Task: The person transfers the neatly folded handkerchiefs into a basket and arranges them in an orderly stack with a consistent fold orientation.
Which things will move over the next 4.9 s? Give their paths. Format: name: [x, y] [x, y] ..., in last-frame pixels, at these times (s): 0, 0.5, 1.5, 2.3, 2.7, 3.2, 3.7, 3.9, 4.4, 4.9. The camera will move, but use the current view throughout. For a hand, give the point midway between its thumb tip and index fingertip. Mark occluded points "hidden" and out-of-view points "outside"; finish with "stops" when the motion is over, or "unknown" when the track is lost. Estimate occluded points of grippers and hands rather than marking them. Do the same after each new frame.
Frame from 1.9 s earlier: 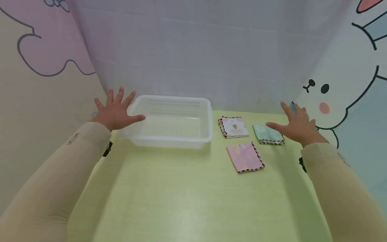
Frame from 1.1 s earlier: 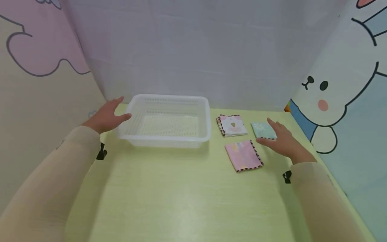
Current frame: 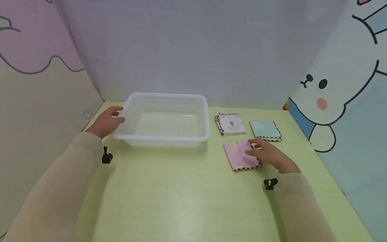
pink folded handkerchief: [242, 155] [241, 155] [242, 157] [237, 154] [237, 147] [234, 129] [219, 114] [209, 112] [189, 106] [178, 105]
right hand: [245, 147] [247, 153] [246, 150] [243, 146] [245, 137] [243, 122] [228, 106] [218, 103] [196, 96] [185, 95]

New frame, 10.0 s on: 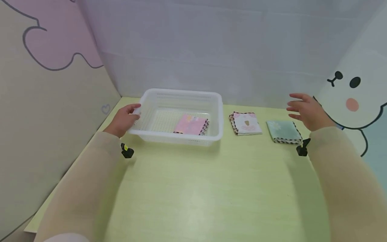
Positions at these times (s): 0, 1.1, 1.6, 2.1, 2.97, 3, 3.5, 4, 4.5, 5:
mint green folded handkerchief: [284, 132] [284, 132] [284, 132] [284, 132] [284, 129] [283, 129] [283, 128] [288, 125] [289, 117] [281, 111]
right hand: [287, 97] [291, 116] [291, 123] [290, 130] [291, 123] [291, 123] [288, 120] [291, 121] [296, 109] [289, 101]

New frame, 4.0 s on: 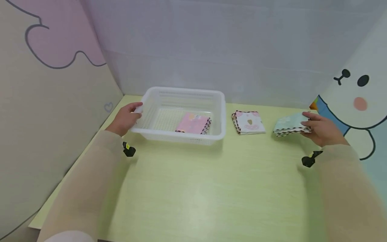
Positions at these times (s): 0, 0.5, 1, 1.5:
mint green folded handkerchief: [292, 124] [293, 117] [285, 110] [269, 104]
right hand: [296, 121] [301, 109] [293, 100] [277, 95]

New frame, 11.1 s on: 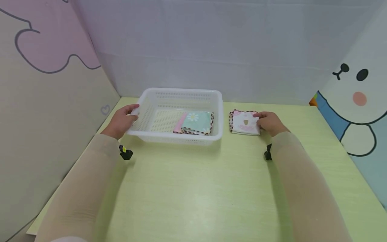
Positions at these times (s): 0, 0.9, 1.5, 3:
white and pink folded handkerchief: [245, 122] [244, 125] [242, 117] [243, 100]
right hand: [255, 120] [251, 121] [248, 112] [251, 94]

